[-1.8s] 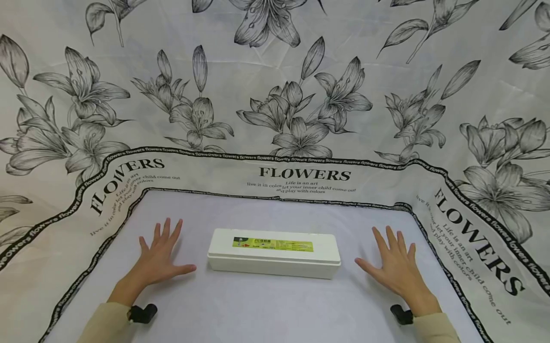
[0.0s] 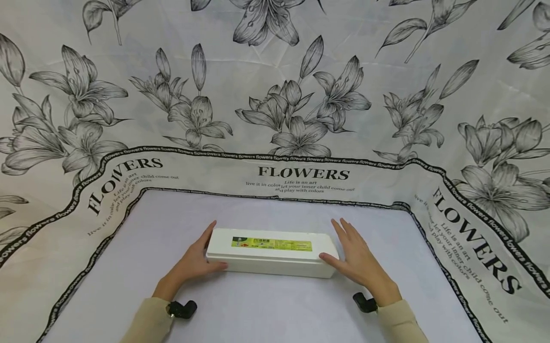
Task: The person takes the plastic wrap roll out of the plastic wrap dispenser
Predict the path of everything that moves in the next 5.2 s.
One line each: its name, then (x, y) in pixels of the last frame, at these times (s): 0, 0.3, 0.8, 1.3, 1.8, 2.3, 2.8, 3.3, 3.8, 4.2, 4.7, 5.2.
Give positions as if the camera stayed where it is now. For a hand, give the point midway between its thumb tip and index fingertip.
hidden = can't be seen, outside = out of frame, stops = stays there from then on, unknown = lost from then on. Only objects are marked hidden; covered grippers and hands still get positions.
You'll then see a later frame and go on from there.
right hand: (334, 236) (328, 238) (318, 244) (314, 245) (314, 248) (314, 247) stops

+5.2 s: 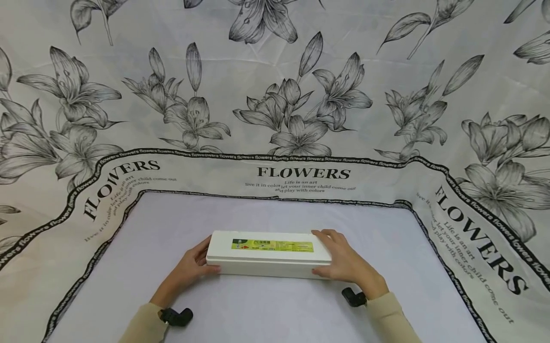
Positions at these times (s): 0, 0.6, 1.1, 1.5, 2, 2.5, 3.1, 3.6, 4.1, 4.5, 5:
white dispenser lid with yellow-green label: (272, 247) (272, 247) (273, 247) (272, 247) (273, 247) (272, 237) (276, 238) (281, 236) (284, 236) stops

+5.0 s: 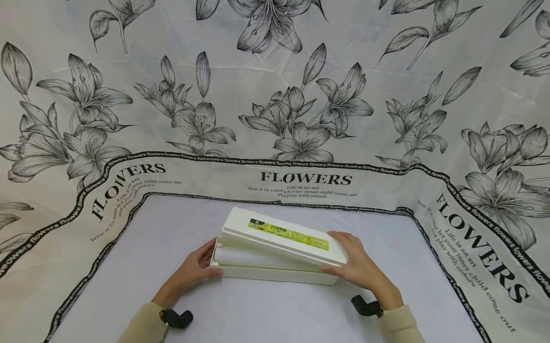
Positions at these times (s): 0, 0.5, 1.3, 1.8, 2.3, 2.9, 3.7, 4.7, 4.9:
white dispenser lid with yellow-green label: (287, 236) (292, 235) (306, 233) (312, 233) (319, 234) (325, 235) (335, 235) (350, 240) (353, 240)
right hand: (331, 248) (336, 248) (348, 249) (356, 249) (361, 250) (367, 253) (378, 255) (391, 262) (394, 263)

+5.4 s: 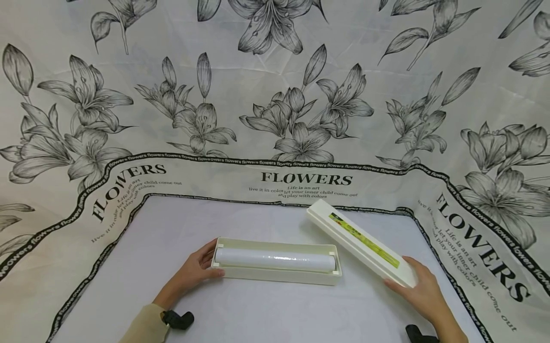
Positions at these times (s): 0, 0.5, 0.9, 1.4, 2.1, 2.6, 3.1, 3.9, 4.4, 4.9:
white dispenser lid with yellow-green label: (360, 242) (366, 245) (371, 245) (374, 248) (379, 250) (380, 250) (382, 250) stops
right hand: (401, 267) (406, 269) (410, 271) (415, 273) (418, 275) (420, 274) (422, 273) stops

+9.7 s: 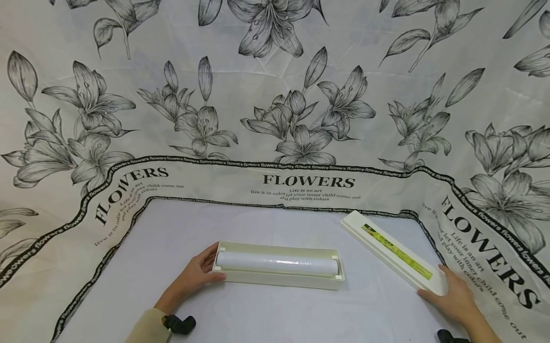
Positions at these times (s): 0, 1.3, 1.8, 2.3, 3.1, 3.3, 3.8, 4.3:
right hand: (438, 275) (397, 261) (376, 257) (359, 258) (327, 261) (321, 261) (323, 264) (325, 265)

